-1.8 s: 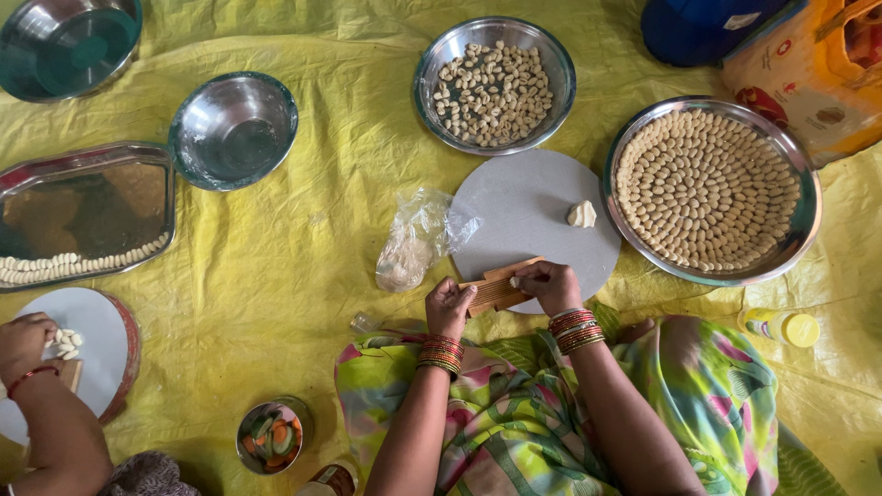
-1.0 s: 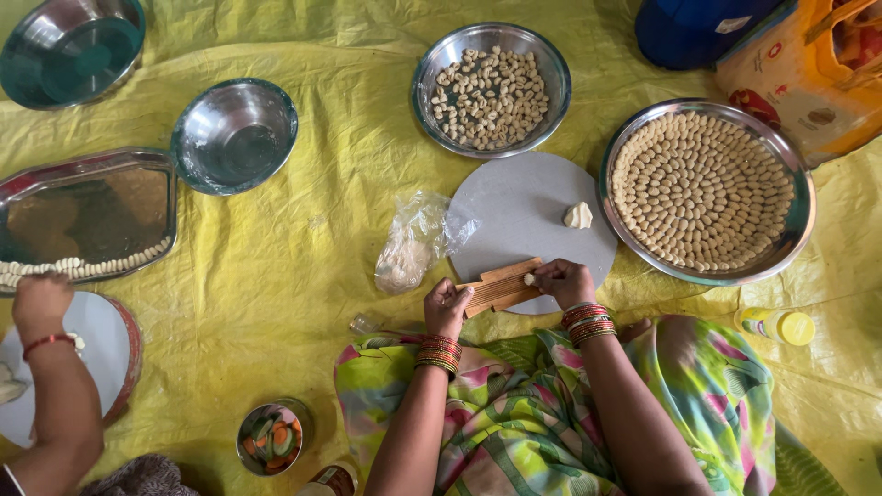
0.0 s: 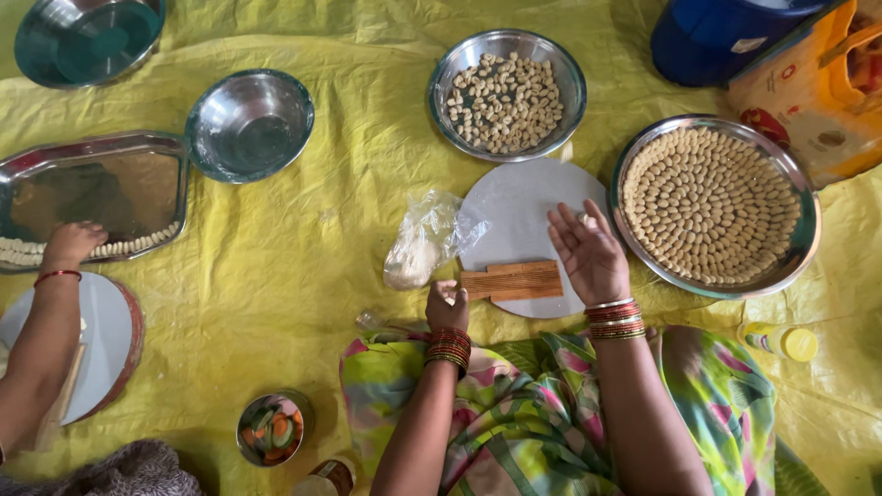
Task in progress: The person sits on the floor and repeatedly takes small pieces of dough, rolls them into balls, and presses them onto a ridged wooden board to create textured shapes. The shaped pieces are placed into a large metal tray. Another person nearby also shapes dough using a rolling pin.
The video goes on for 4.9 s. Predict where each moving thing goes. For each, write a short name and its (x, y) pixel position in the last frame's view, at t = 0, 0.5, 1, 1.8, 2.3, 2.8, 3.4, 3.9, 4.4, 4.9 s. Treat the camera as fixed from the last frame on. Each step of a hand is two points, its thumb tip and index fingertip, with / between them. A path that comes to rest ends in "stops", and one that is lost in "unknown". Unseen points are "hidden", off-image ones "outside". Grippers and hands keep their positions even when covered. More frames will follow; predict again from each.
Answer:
small dough piece: hidden hidden hidden (532, 277) hidden hidden (500, 290) (508, 286) (521, 283) (529, 283)
palm-sized dough lump: (449, 295) (467, 303) (487, 313) hidden hidden hidden hidden hidden hidden hidden
left hand: (462, 289)/(451, 283) (470, 280)/(484, 268) (483, 288)/(499, 288) (472, 292)/(461, 265) (462, 283)/(457, 296) (474, 287)/(459, 309) stops
right hand: (593, 229)/(585, 206) (479, 320)/(479, 297) (497, 305)/(492, 297) (537, 278)/(537, 273) (541, 279)/(537, 275) (524, 283)/(520, 280) (503, 292)/(499, 284) (512, 287)/(516, 282) (527, 283)/(527, 280) (536, 282)/(536, 281)

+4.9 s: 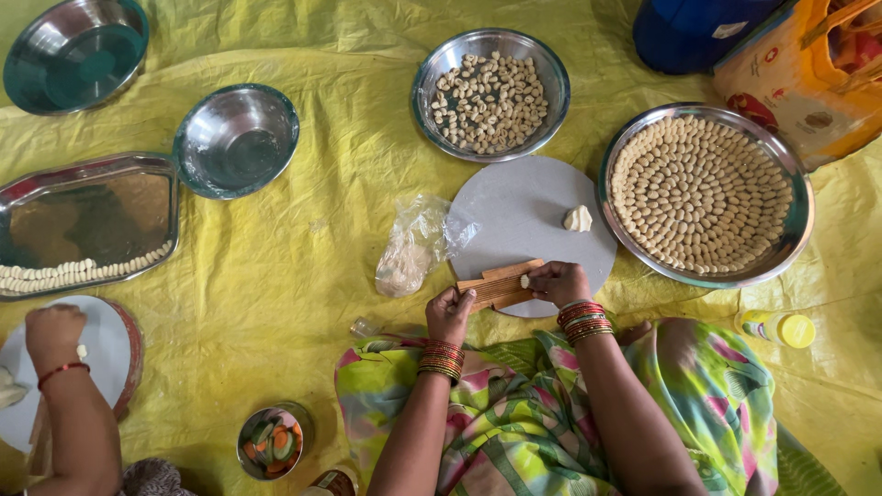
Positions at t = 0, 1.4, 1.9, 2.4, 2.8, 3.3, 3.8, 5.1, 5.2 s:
ridged wooden board: (500, 285) (513, 272) (513, 272) (513, 272) (509, 272) (510, 273) (511, 275) (499, 286) (499, 286)
left hand: (472, 290)/(459, 312) (462, 283)/(466, 269) (477, 287)/(482, 275) (481, 289)/(477, 271) (473, 293)/(461, 265) (452, 281)/(454, 281) (470, 287)/(466, 295) (467, 287)/(469, 303) (468, 287)/(470, 301)
right hand: (532, 280)/(532, 279) (474, 316)/(471, 289) (491, 304)/(483, 295) (499, 298)/(489, 288) (552, 263)/(555, 255) (558, 268)/(554, 265) (547, 276)/(548, 274) (496, 291)/(499, 284) (498, 290)/(501, 283)

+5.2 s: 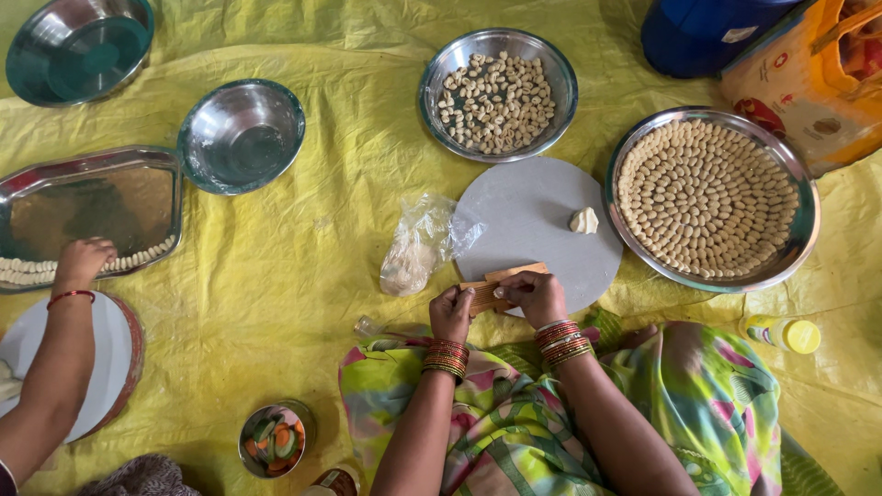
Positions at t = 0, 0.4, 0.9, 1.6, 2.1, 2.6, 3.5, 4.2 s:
small dough piece: (499, 292) (506, 290) (515, 286) (518, 286) hidden hidden hidden hidden
left hand: (470, 288)/(472, 303) (470, 290)/(471, 303) (469, 288)/(472, 297) (467, 291)/(469, 301) (466, 286)/(461, 306) (467, 288)/(465, 279) (491, 290)/(507, 288) (485, 306)/(482, 277)
right hand: (500, 292)/(504, 284) (509, 290)/(510, 284) (522, 287)/(522, 281) (537, 279)/(530, 278) (536, 281)/(535, 276) (556, 250)/(563, 207) (501, 307)/(496, 302) (551, 271)/(547, 264)

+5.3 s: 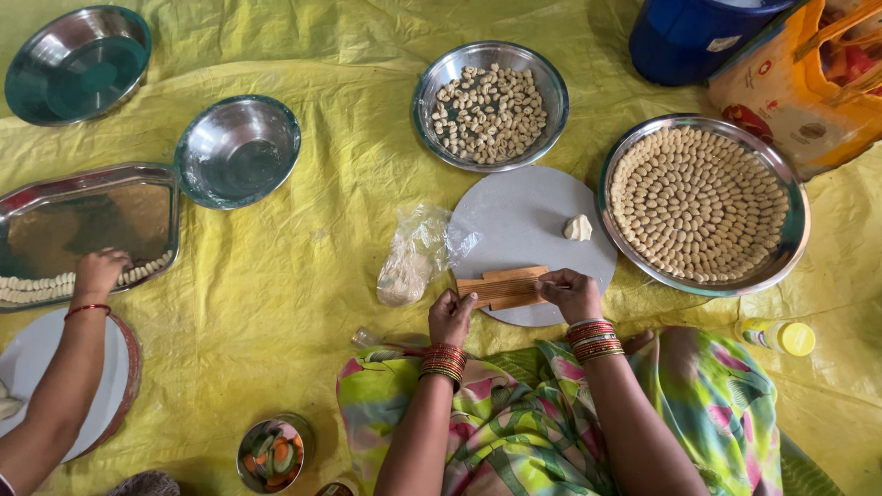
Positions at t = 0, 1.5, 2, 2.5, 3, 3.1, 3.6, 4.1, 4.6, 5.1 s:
small dough piece: hidden (503, 293) (512, 291) (519, 290) (521, 242) (522, 231) (524, 168) hidden hidden hidden
palm-sized dough lump: hidden hidden hidden hidden hidden hidden (443, 309) (502, 285) (575, 255) hidden
left hand: (473, 294)/(461, 311) (471, 300)/(472, 305) (470, 298)/(470, 307) (468, 298)/(469, 303) (469, 296)/(468, 303) (468, 297)/(468, 303) (453, 297)/(440, 296) (445, 287)/(461, 284) (451, 288)/(452, 287) (454, 281)/(454, 283)
right hand: (542, 286)/(543, 283) (504, 293)/(507, 287) (517, 291)/(517, 284) (525, 288)/(528, 286) (516, 288)/(527, 277) (515, 290)/(524, 280) (567, 237)/(558, 211) (464, 332)/(457, 316) (574, 262)/(576, 247) (861, 285)/(854, 306)

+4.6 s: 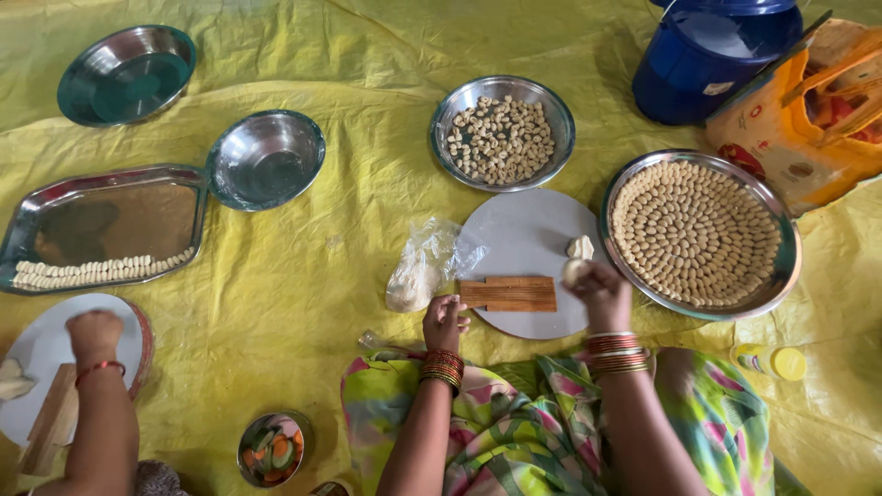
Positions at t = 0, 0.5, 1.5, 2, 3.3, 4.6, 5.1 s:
palm-sized dough lump: (575, 271) hidden hidden hidden hidden (533, 291) (531, 300)
left hand: (455, 298)/(456, 298) (459, 291)/(458, 293) (521, 310)/(516, 330) (589, 389)/(571, 399) (582, 389)/(581, 378) (506, 300)/(514, 316) (512, 287)/(524, 289)
right hand: (573, 278)/(576, 264) (838, 307)/(833, 326) (801, 482)/outside outside unknown

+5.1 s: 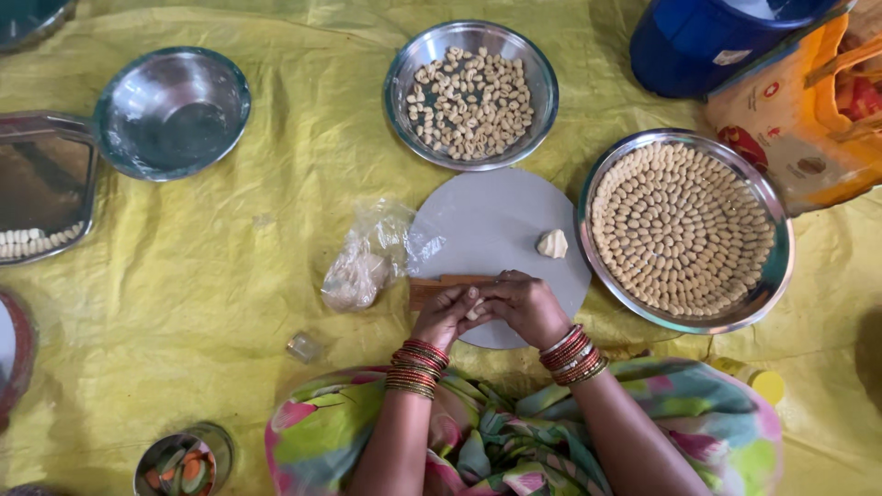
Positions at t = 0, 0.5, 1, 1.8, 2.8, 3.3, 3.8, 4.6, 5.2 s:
ridged wooden board: (462, 293) (462, 293) (462, 293) (462, 293) (462, 293) (470, 303) (457, 302) (481, 298) (481, 299)
left hand: (472, 289)/(487, 291) (487, 303)/(485, 287) (486, 298)/(480, 285) (481, 298)/(473, 270) (482, 308)/(480, 283) (424, 287)/(421, 300) (425, 291)/(404, 294) (450, 282)/(440, 305) (451, 284)/(443, 300)
right hand: (487, 307)/(479, 291) (495, 318)/(492, 301) (497, 302)/(502, 287) (492, 317)/(487, 295) (524, 277)/(522, 266) (511, 288)/(506, 283) (491, 302)/(489, 306) (516, 279)/(512, 274) (473, 306)/(472, 299)

